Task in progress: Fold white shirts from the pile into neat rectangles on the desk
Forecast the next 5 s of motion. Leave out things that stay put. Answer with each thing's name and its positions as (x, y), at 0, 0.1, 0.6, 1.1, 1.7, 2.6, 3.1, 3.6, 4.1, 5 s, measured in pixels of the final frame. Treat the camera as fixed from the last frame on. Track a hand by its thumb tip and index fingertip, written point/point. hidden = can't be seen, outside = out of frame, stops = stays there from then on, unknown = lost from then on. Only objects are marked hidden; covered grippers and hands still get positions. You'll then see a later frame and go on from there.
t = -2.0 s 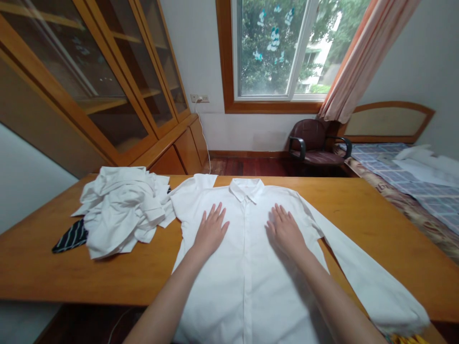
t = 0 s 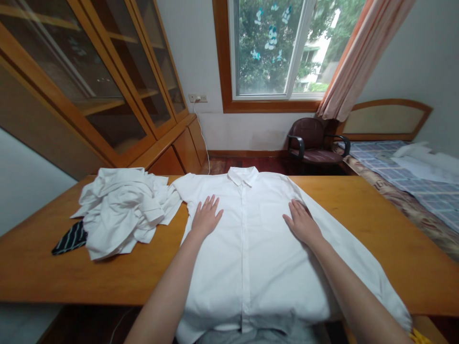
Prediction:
left hand: (221, 211)/(218, 199) (219, 211)/(217, 200) (240, 236)/(241, 220) (205, 236)/(200, 221) (230, 220)/(227, 208) (223, 218)/(217, 206) (222, 218)/(216, 206) unknown
right hand: (286, 216)/(290, 203) (288, 214)/(292, 202) (248, 234)/(248, 219) (278, 231)/(281, 216) unknown

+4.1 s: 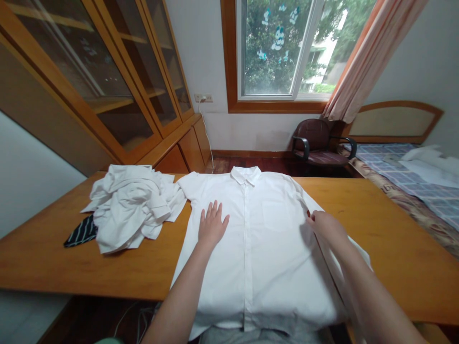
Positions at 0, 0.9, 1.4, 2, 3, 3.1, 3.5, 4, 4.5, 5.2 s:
right hand: (310, 219)/(312, 223) (298, 207)/(297, 210) (298, 213)/(297, 215) (304, 217)/(300, 216) (305, 209)/(302, 204) (306, 210)/(302, 202) (309, 210)/(303, 199) (297, 198)/(294, 190) (277, 193)/(280, 185) (278, 209)/(282, 199)

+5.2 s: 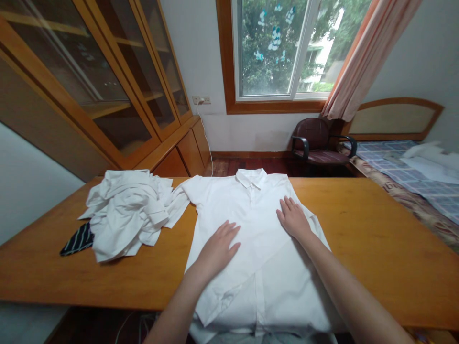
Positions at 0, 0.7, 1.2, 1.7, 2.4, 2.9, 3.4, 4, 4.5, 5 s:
white long-sleeved collared shirt: (256, 250) (259, 251) (259, 249) (259, 250) (259, 256) (259, 257) (258, 257) (259, 262) stops
left hand: (238, 244)/(241, 229) (233, 266)/(238, 246) (204, 283)/(212, 249) (228, 251)/(232, 231) (244, 250)/(246, 232) (243, 257)/(245, 236) (243, 257)/(244, 236) (243, 266)/(243, 243) (243, 265)/(243, 242) (249, 252)/(248, 232)

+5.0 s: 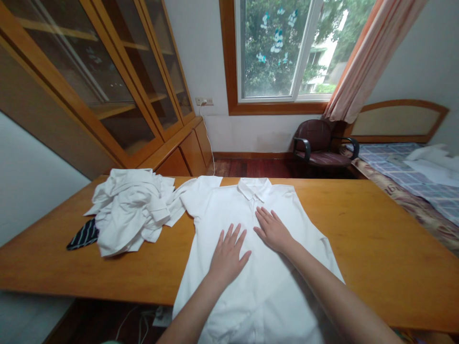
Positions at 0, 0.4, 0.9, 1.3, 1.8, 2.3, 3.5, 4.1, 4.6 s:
left hand: (247, 251)/(246, 231) (249, 250)/(247, 229) (250, 242)/(247, 222) (247, 242)/(244, 223) (234, 240)/(232, 222) (235, 239)/(232, 222) (200, 204)/(203, 197) (196, 195)/(202, 188) (211, 189)/(215, 188)
right hand: (255, 229)/(254, 213) (277, 205)/(280, 194) (261, 230)/(261, 215) (282, 223)/(284, 209) (291, 209)/(293, 199) (277, 201)/(282, 192) (270, 223)/(268, 212) stops

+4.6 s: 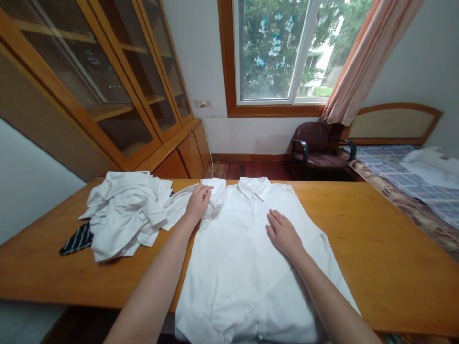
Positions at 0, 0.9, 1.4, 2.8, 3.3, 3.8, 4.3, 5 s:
left hand: (210, 192)/(213, 190) (187, 187)/(186, 190) (250, 236)/(252, 237) (261, 272)/(250, 274) (253, 295)/(258, 307) (228, 246)/(235, 241) (218, 237)/(223, 224) (201, 217)/(206, 219)
right hand: (269, 226)/(267, 215) (269, 226)/(267, 215) (269, 226)/(266, 215) (276, 221)/(272, 216) (274, 226)/(268, 218) (271, 235)/(269, 215) (278, 251)/(269, 222) (285, 236)/(279, 217)

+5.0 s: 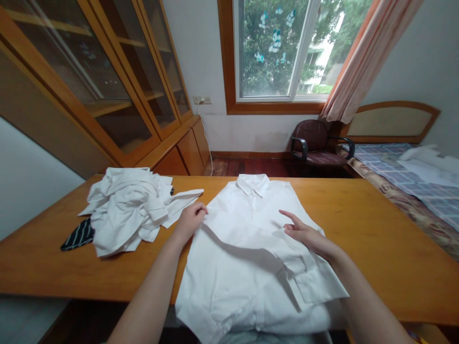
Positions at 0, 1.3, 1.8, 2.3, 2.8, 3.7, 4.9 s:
left hand: (202, 212)/(207, 214) (223, 208)/(226, 205) (226, 212)/(225, 203) (223, 204)/(223, 197) (201, 220)/(202, 208) (197, 221)/(203, 214) (215, 184)/(213, 177)
right hand: (285, 230)/(279, 213) (288, 253)/(279, 232) (287, 245)/(281, 229) (282, 222)/(278, 214) (285, 226)/(284, 222) (300, 240)/(298, 233) (297, 241)/(293, 238)

